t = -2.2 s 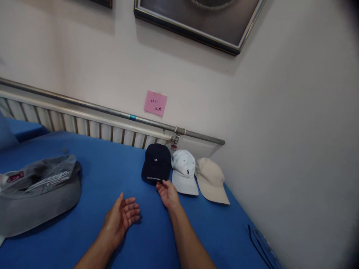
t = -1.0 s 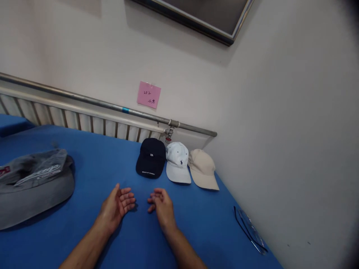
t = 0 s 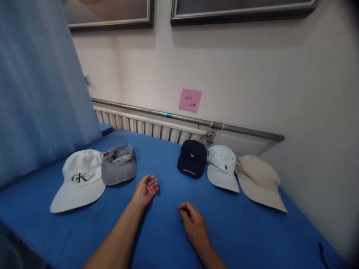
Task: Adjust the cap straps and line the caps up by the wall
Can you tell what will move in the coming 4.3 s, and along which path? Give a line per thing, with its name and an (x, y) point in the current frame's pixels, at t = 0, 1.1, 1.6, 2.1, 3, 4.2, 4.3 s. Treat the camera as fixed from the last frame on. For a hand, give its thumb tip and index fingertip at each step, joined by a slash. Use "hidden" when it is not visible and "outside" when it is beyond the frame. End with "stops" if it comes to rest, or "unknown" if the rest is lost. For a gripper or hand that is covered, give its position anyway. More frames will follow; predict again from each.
gray baseball cap: (119, 165) (129, 161) (180, 191) (186, 205) (176, 238) stops
left hand: (150, 175)/(154, 177) (131, 168)/(128, 173) (157, 207)/(158, 204) (169, 174)/(166, 173) (177, 242)/(180, 235) (173, 252)/(181, 248) (172, 260)/(178, 251)
right hand: (180, 209)/(177, 211) (179, 209)/(177, 211) (224, 190)/(206, 187) (216, 208)/(217, 203) (206, 213)/(203, 213) (194, 206)/(193, 211) (194, 204)/(195, 212)

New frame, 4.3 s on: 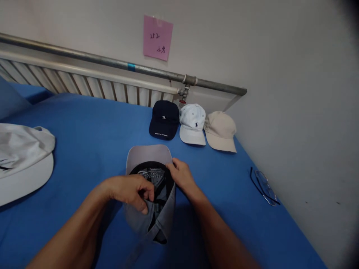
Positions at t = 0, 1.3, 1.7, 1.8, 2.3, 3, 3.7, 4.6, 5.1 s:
gray baseball cap: (150, 193) (160, 171) (162, 171) (161, 170) (164, 173) (162, 173) (161, 174) (160, 176) (161, 177)
left hand: (146, 214)/(151, 205) (144, 169)/(145, 167) (147, 165)/(147, 164) (146, 165)/(146, 164) (151, 171)/(150, 171) (154, 164)/(154, 166) (153, 166)/(152, 163) (155, 171)/(154, 167) (155, 172)/(155, 171)
right hand: (167, 162)/(168, 168) (146, 224)/(144, 215) (154, 198)/(148, 198) (159, 190)/(153, 189) (188, 154)/(181, 150) (176, 159)/(169, 154) (171, 166)/(166, 173) (163, 170)/(165, 175) (161, 176)/(163, 179)

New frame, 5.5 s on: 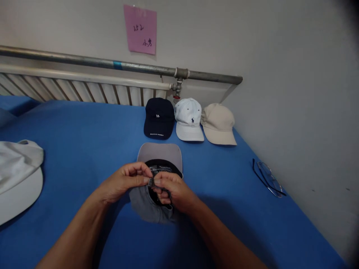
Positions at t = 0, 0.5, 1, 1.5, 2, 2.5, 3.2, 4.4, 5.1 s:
left hand: (151, 180)/(150, 177) (152, 180)/(147, 178) (150, 182)/(147, 180) (152, 188)/(148, 184) (152, 182)/(147, 180) (148, 189)/(147, 181) (150, 188)/(147, 184) (152, 192)/(150, 186) (153, 186)/(150, 182)
right hand: (153, 182)/(159, 186) (153, 186)/(149, 182) (153, 190)/(150, 187) (158, 178)/(159, 180) (157, 187)/(152, 178) (159, 176)/(158, 171) (156, 186)/(158, 188) (153, 184)/(158, 187) (152, 192)/(150, 187)

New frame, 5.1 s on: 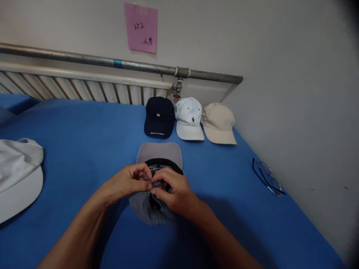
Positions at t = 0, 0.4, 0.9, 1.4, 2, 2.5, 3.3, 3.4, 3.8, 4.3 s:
left hand: (154, 185)/(151, 181) (155, 185)/(152, 178) (156, 185)/(154, 178) (157, 184)/(153, 182) (156, 180)/(152, 180) (156, 181)/(148, 183) (146, 183)/(140, 184) (146, 182)/(139, 184) (146, 194)/(147, 191) (146, 192)/(147, 193)
right hand: (153, 191)/(151, 185) (156, 181)/(155, 183) (156, 179)/(159, 180) (155, 180)/(159, 180) (156, 187)/(150, 180) (154, 189)/(150, 182) (159, 190)/(156, 185) (159, 189)/(156, 184) (164, 190)/(150, 179) (166, 189)/(160, 183)

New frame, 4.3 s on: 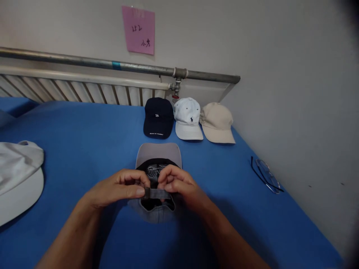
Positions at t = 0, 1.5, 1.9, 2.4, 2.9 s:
gray baseball cap: (156, 184) (160, 186) (147, 188) (151, 191) (148, 197)
left hand: (145, 191)/(147, 193) (139, 191)/(144, 193) (116, 174)/(120, 178) (127, 184)/(134, 185) (136, 199)/(149, 188)
right hand: (165, 188)/(160, 182) (182, 175)/(182, 172) (177, 180)/(174, 174) (182, 172)/(180, 168) (167, 181)/(162, 178)

